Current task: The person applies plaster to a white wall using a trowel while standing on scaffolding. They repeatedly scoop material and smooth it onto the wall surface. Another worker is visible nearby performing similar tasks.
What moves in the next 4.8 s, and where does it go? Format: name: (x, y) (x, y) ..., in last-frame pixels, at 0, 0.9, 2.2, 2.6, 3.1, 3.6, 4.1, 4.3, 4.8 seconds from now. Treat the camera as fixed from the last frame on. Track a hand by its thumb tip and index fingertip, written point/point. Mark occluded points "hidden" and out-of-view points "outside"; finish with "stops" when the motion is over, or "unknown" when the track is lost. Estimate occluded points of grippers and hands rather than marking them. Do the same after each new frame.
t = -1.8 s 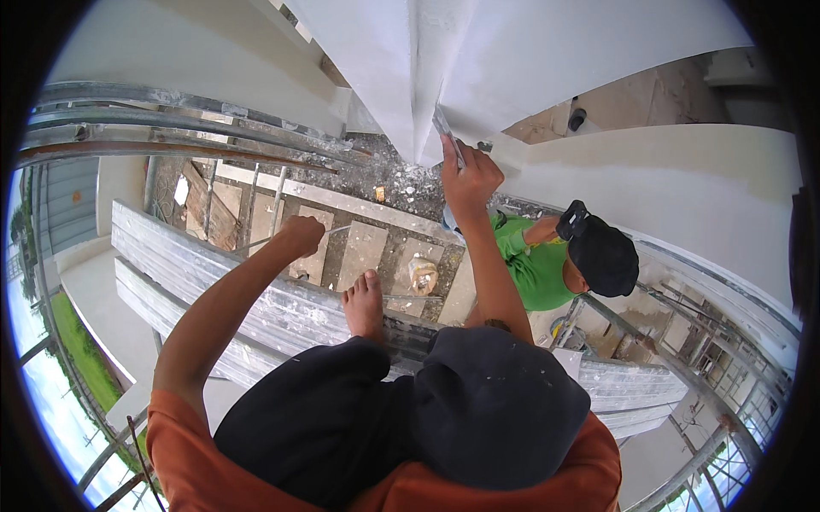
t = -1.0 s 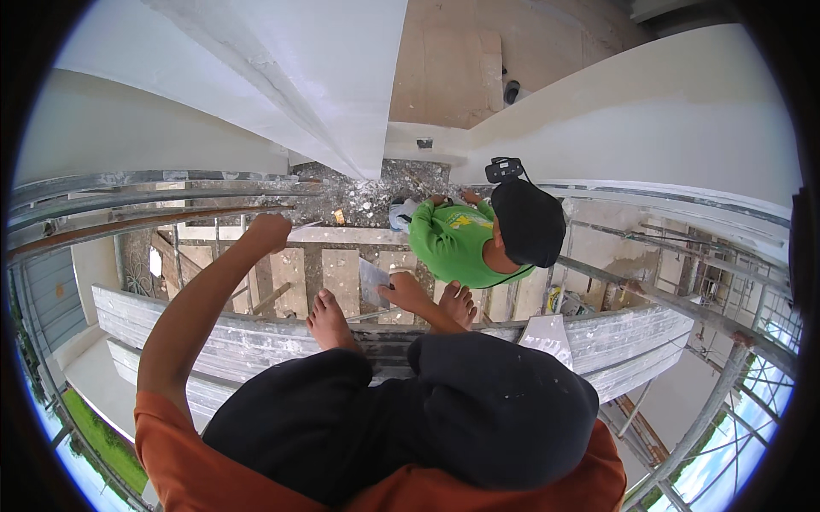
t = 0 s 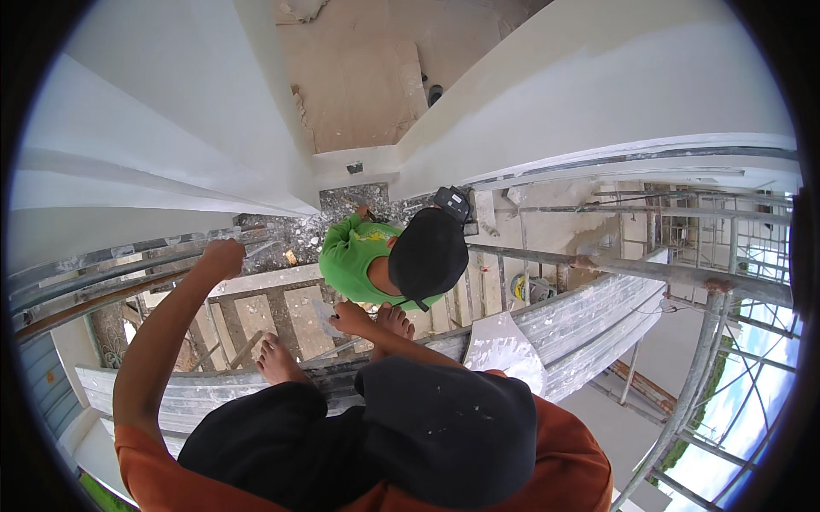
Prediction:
putty knife with black handle: (256, 250) (261, 244) (251, 251) (252, 252) (252, 252) (252, 253) (254, 253) (252, 253) (260, 275)

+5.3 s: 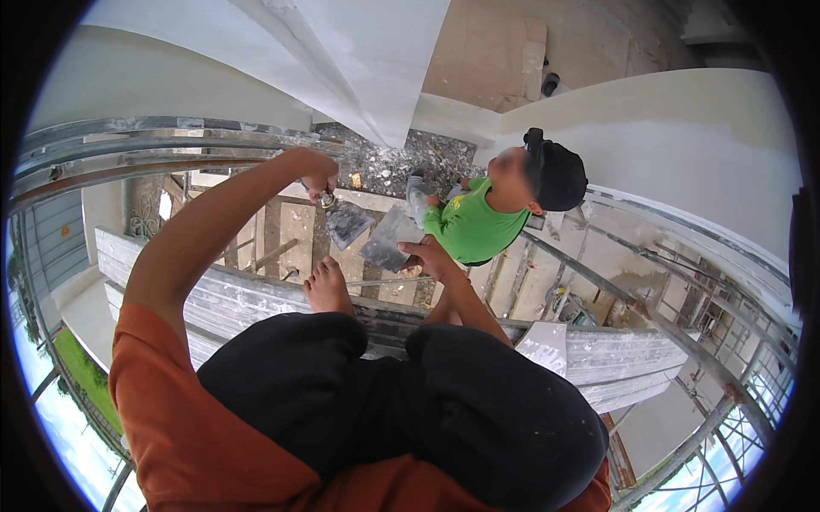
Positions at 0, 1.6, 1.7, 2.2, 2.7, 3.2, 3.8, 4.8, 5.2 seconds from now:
flat rectangular metal scraper blade: (392, 241) (377, 236) (375, 237) (374, 240) (387, 246) (376, 246) (380, 242) (373, 238) (372, 240)
putty knife with black handle: (342, 218) (362, 205) (366, 206) (360, 213) (338, 178) (366, 220) (354, 207) (346, 212) (344, 215)
left hand: (312, 202)/(323, 194) (345, 208)/(359, 194) (347, 212)/(362, 198) (342, 220)/(357, 207) (314, 178)/(328, 165) (351, 229)/(368, 211) (348, 217)/(330, 197) (369, 220)/(348, 220) (370, 223)/(350, 223)
right hand: (402, 243)/(401, 246) (383, 245)/(385, 255) (383, 245)/(384, 255) (381, 248)/(384, 258) (394, 251)/(396, 261) (383, 249)/(404, 266) (387, 247)/(400, 263) (383, 244)/(387, 256) (383, 244)/(389, 259)

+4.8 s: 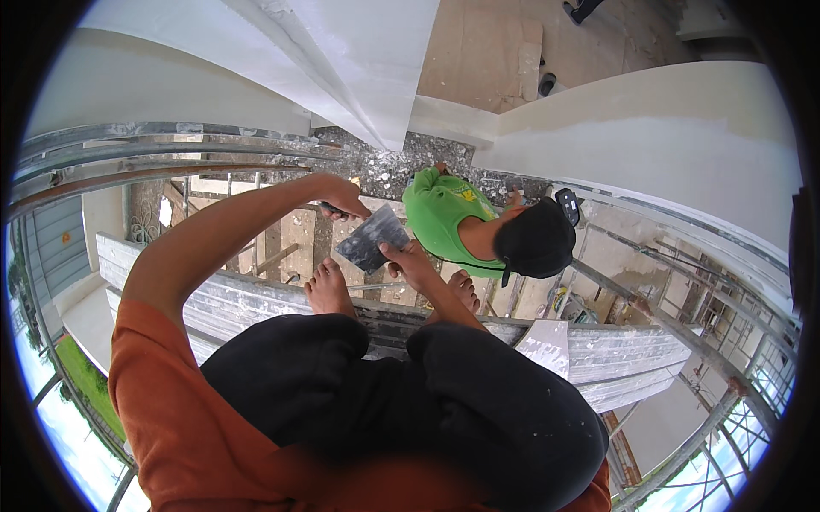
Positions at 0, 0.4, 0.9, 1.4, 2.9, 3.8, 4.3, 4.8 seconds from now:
putty knife with black handle: (346, 214) (344, 216) (344, 214) (350, 210) (377, 197) (382, 199) (378, 197) (373, 202)

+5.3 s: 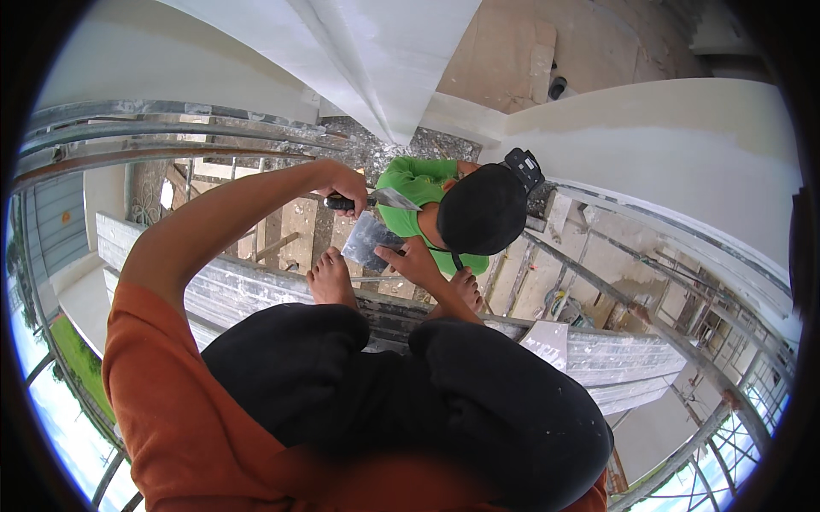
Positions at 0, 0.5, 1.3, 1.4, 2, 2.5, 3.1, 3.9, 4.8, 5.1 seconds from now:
flat rectangular metal scraper blade: (372, 242) (371, 246) (368, 244) (367, 243) (347, 241) (396, 251) stops
putty knife with black handle: (376, 197) (369, 200) (371, 199) (371, 199) (385, 210) (332, 175) (333, 190) (339, 167) stops
right hand: (379, 250)/(391, 259) (377, 255)/(389, 255) (376, 255)/(386, 254) (376, 255)/(386, 254) (370, 260)/(374, 256) (404, 261)/(407, 261) (409, 261)/(412, 259) stops

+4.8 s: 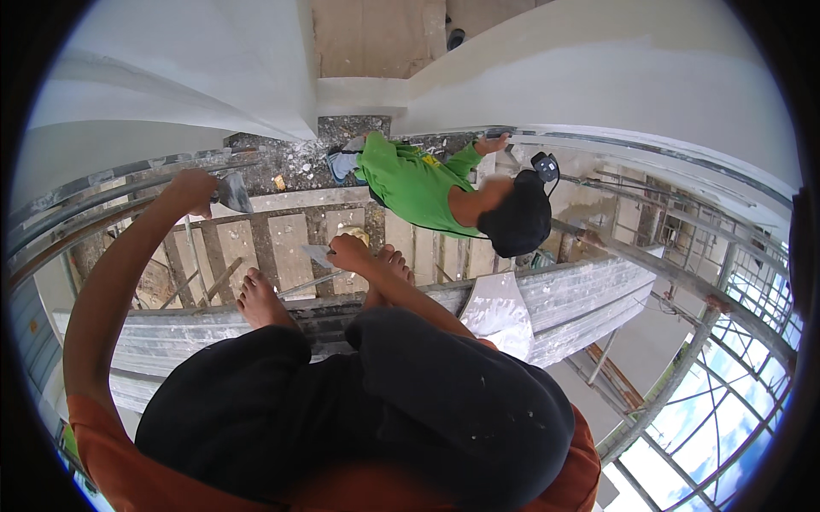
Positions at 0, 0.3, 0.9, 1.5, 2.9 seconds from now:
flat rectangular metal scraper blade: (319, 255) (320, 256) (320, 254) (320, 255) (327, 195)
left hand: (206, 219)/(205, 195) (204, 218)/(204, 196) (206, 219)/(205, 197) (208, 219)/(205, 197) (235, 200)/(233, 180)
right hand: (329, 259)/(339, 253) (328, 259)/(339, 254) (329, 258)/(339, 253) (329, 257)/(339, 253) (316, 196)/(333, 157)

